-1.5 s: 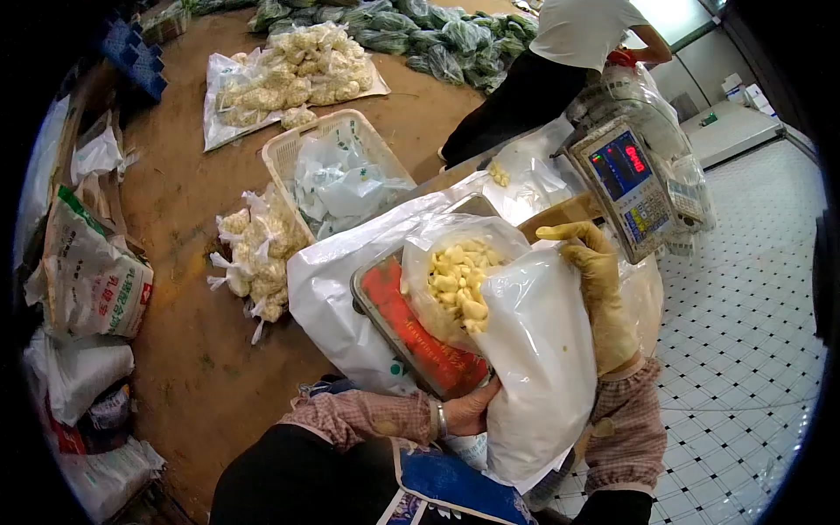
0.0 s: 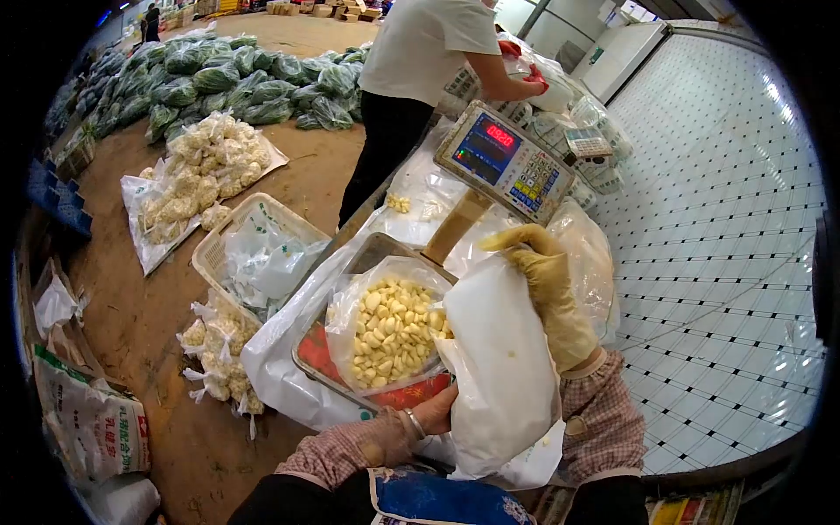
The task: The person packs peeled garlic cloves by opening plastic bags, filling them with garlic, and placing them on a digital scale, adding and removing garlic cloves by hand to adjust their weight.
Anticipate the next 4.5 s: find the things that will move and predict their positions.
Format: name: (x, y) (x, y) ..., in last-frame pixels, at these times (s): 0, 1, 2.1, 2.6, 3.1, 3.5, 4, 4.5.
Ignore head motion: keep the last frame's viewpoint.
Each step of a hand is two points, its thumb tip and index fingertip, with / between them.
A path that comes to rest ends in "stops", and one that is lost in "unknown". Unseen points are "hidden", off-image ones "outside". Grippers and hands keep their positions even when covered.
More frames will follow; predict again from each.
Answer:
white plastic supply bag of garlic: (499, 361) (507, 368) (559, 398) (567, 362) stops
left hand: (467, 376)/(493, 384) (479, 383)/(495, 381) (578, 388)/(569, 376) (376, 311)/(364, 302) (384, 328)/(371, 326) (470, 430)/(463, 422) (457, 433)/(447, 425) (459, 433)/(465, 420)
right hand: (503, 248)/(499, 244) (568, 290)/(566, 286) (590, 423)/(590, 418) (611, 403)/(621, 389) (601, 378)/(617, 362) (471, 422)/(461, 404) (467, 403)/(446, 394) (442, 343)/(447, 317)

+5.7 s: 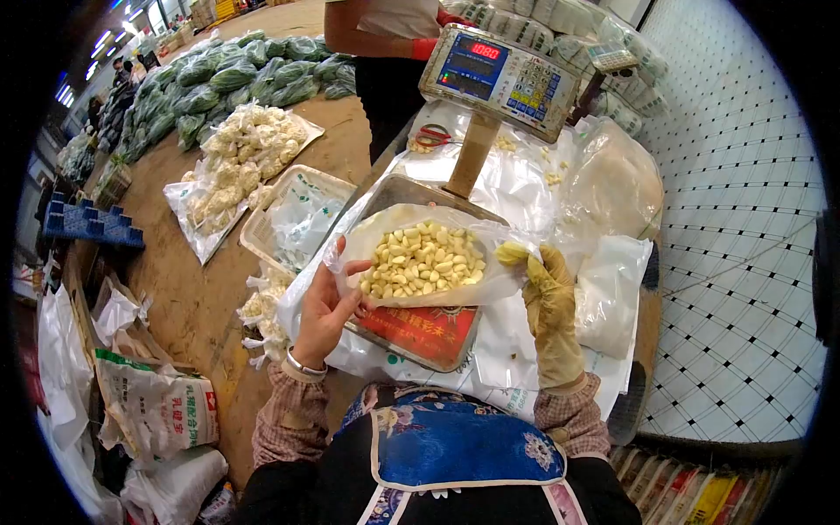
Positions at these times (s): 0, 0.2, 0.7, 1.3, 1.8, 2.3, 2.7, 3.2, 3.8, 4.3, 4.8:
clear plastic bag of peeled garlic: (423, 260) (423, 258) (425, 247) (432, 241) (440, 250) (435, 248) (438, 246) (425, 246) (425, 246) (425, 246) (437, 253)
peeled garlic clove: hidden hidden hidden hidden hidden hidden hidden (440, 263) (461, 270) hidden hidden
left hand: (357, 288)/(346, 246) (354, 272)/(349, 261) (483, 257)/(480, 253) (482, 243)/(480, 238) (458, 239)/(460, 231) (480, 241)/(480, 237) (465, 260)/(472, 252) (430, 261)/(435, 252) (450, 264)/(464, 263) (451, 297)/(456, 265) (411, 331)/(410, 330)
right hand: (528, 261)/(524, 248) (529, 259)/(527, 244) (529, 273)/(533, 259) (541, 269)/(543, 251) (540, 267)/(543, 250) (540, 279)/(543, 258) (538, 279)/(542, 252) (454, 281)/(452, 281) (479, 275)/(473, 279) (545, 367)/(546, 368) (485, 304)/(533, 238)

